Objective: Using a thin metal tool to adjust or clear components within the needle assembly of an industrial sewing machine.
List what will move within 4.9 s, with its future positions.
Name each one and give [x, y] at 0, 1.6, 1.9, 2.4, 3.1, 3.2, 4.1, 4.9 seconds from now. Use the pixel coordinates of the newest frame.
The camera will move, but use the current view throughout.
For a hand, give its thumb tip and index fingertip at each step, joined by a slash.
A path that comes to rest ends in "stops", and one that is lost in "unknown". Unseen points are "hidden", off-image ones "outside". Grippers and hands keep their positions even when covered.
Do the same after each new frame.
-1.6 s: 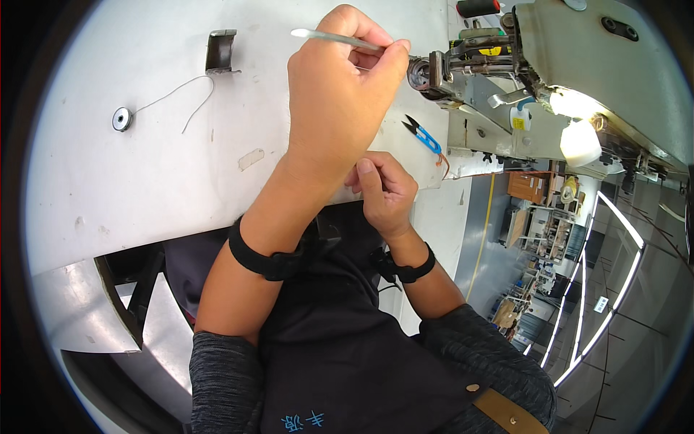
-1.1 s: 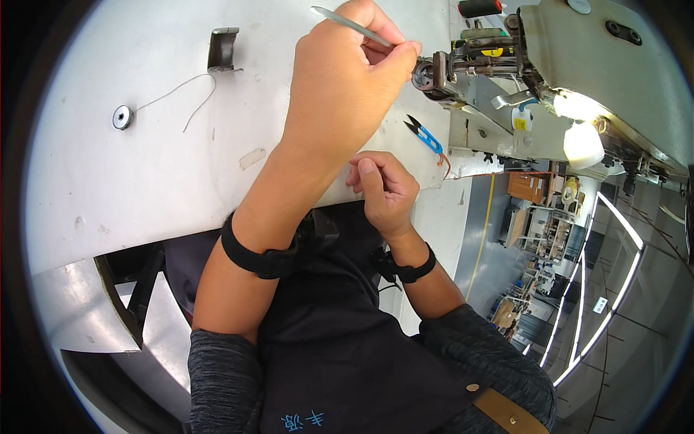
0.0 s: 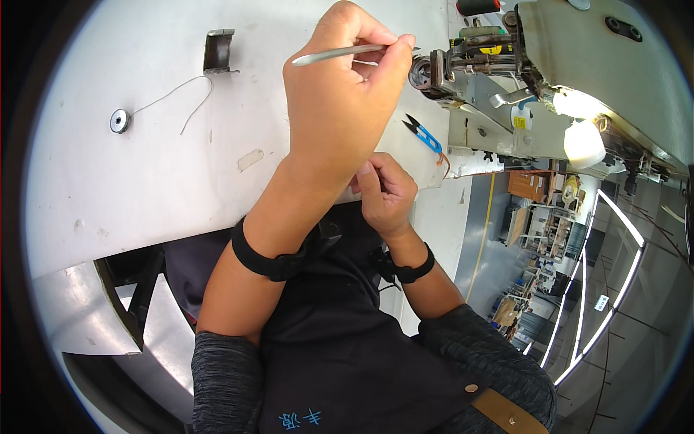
thin metal tweezers: [356, 50] [362, 51] [356, 45] [345, 41] [338, 6] [341, 12] [366, 69] [261, 100]
left hand: [415, 47]/[391, 50] [416, 52]/[394, 54] [414, 44]/[392, 48] [396, 41]/[373, 43] [379, 10]/[364, 9] [380, 37]/[372, 34] [408, 57]/[409, 54] [344, 60]/[365, 60]

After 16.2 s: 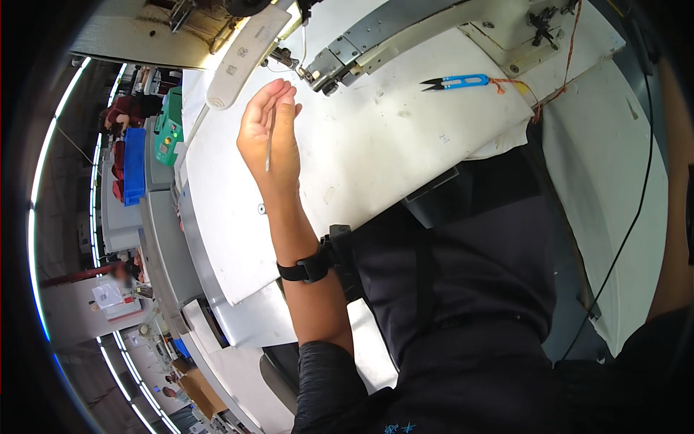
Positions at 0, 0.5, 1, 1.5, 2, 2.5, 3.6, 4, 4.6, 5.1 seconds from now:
thin metal tweezers: [271, 132] [283, 110] [257, 149] [344, 179] [358, 171] [377, 148] [378, 149] [362, 166] [277, 140] [299, 134]
fine sewing machine thread: hidden hidden [298, 86] [348, 120] [357, 110] [364, 90] [369, 91] [360, 93] [347, 97] [347, 97]
left hand: [285, 94]/[284, 82] [310, 81]/[309, 72] [296, 100]/[302, 99] [359, 148]/[365, 146] [370, 131]/[377, 131] [385, 116]/[392, 114] [385, 114]/[395, 112] [368, 127]/[374, 121] [285, 133]/[304, 111] [304, 115]/[332, 111]

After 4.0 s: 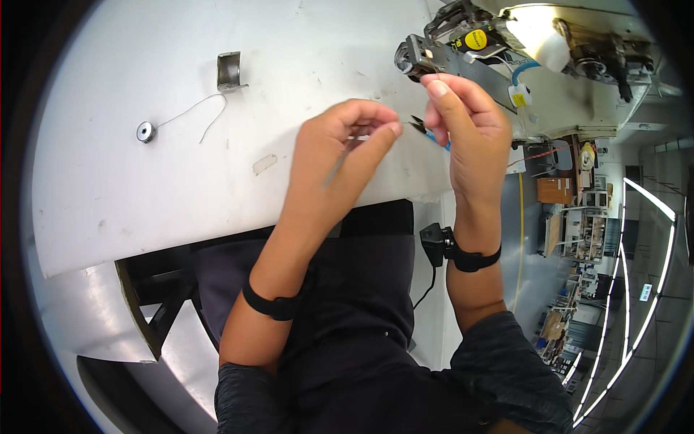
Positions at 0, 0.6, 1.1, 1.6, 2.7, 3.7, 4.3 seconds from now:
thin metal tweezers: [343, 157] [270, 52] [295, 68] [320, 62] [329, 55] [337, 54] [343, 50]
fine sewing machine thread: [415, 97] [396, 86] stops
left hand: [395, 128]/[395, 126] [310, 55]/[333, 52] [341, 59]/[357, 80] [364, 63]/[373, 65] [382, 48]/[382, 47] [391, 49]/[392, 47] [387, 49]/[390, 46]
right hand: [433, 87]/[422, 82] [615, 172]/[608, 162] [620, 106]/[614, 105] [618, 108]/[613, 105] [626, 114]/[621, 119] [619, 111]/[610, 110] [633, 117]/[625, 115]

